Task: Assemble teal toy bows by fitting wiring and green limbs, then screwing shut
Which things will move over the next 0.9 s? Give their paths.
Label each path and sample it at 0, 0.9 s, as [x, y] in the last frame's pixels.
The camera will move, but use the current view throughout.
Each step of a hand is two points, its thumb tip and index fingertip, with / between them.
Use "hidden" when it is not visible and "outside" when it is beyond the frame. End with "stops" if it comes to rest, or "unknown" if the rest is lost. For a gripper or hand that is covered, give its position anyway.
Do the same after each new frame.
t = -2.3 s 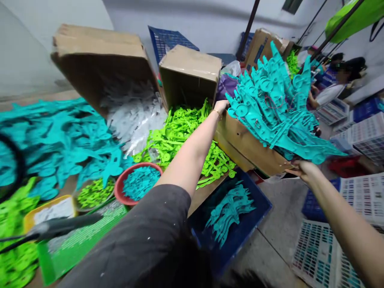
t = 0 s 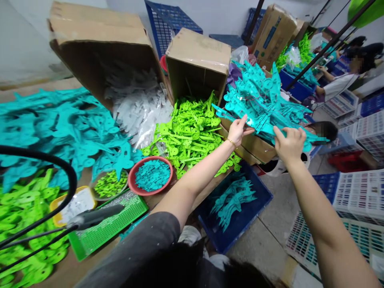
loose teal bow shell: [270, 128] [256, 117]
left hand: [246, 115]/[245, 123] [246, 128]/[243, 132]
right hand: [275, 137]/[273, 128] [279, 123]/[279, 114]

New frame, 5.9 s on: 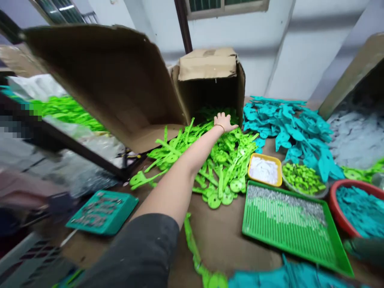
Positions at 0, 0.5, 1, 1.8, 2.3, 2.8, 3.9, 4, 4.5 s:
teal bow body with wiring: [297, 277] [297, 277] [297, 277] outside outside outside outside outside outside
green bow limb half: [197, 256] [197, 256] [197, 256] [202, 252] [213, 268] [213, 269] [199, 270] [200, 270] [199, 277]
bunch of green limbs: [225, 138] [217, 144] [213, 159] [208, 163] stops
left hand: [237, 126]/[229, 117] [223, 140]/[223, 129] [213, 169]/[215, 154] outside/[236, 263] outside [206, 269]/[209, 252] outside/[207, 284] stops

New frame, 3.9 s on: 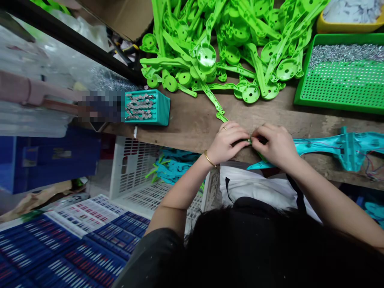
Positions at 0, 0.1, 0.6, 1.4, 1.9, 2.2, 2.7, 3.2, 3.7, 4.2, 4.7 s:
teal bow body with wiring: [349, 149] [350, 148] [352, 144] [355, 146] [357, 146] [356, 145] [356, 145] [356, 145] [353, 144] [359, 141] [362, 138]
thin wiring with LED: [372, 168] [372, 166] [371, 162] [376, 165] [379, 167] [379, 161] [381, 163] [383, 166] outside outside outside
left hand: [250, 143]/[249, 142] [249, 142]/[249, 143] [249, 143]/[249, 142] [247, 146]/[248, 146] [248, 143]/[251, 140] [250, 145]/[254, 144] [251, 147]/[256, 147] [249, 148]/[255, 147] [298, 165]/[286, 145] [291, 160]/[289, 146] [288, 159]/[288, 145]
right hand: [253, 138]/[253, 140] [253, 138]/[253, 140] [257, 147]/[257, 147] [255, 148]/[256, 147] [256, 146]/[256, 146] [264, 151]/[263, 150] [269, 146]/[272, 149] [274, 150]/[273, 147] [289, 146]/[287, 144] [300, 142]/[298, 142] [325, 139]/[322, 140]

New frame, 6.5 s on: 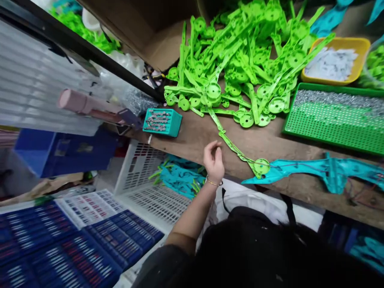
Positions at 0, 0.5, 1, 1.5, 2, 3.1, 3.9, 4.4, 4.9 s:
green bow limb half: [242, 156] [243, 157] [241, 160] [233, 154] [236, 155] [232, 167] stops
clear plastic blade insert: hidden hidden hidden [221, 154] [228, 157] [228, 169] stops
green bow limb cover: hidden hidden hidden hidden [187, 93] [190, 88] [227, 87] hidden hidden
green bow limb cover: hidden hidden hidden hidden hidden hidden hidden [261, 92] [251, 122]
left hand: [218, 150]/[218, 143] [230, 147]/[232, 144] [230, 147]/[230, 141] [216, 137]/[220, 133] [224, 137]/[220, 134] [211, 92]/[207, 73] [217, 116]/[219, 115] [212, 128]/[209, 118] [251, 134]/[248, 122]

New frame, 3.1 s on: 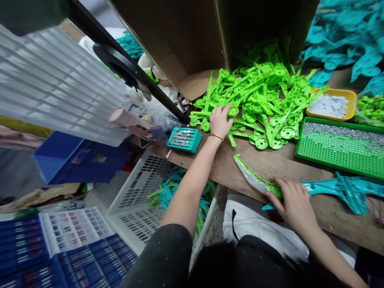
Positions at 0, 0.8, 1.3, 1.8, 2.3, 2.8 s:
green bow limb cover: [216, 114] [251, 114] hidden hidden hidden hidden
green bow limb cover: hidden hidden [276, 120] [268, 143] [260, 169] [260, 178]
left hand: [232, 118]/[230, 104] [240, 136]/[240, 135] [230, 147]/[228, 138] [276, 149]/[271, 141] [231, 150]/[230, 149] [235, 160]/[235, 152]
right hand: [268, 193]/[275, 179] [267, 184]/[273, 169] [267, 120]/[277, 105] unknown

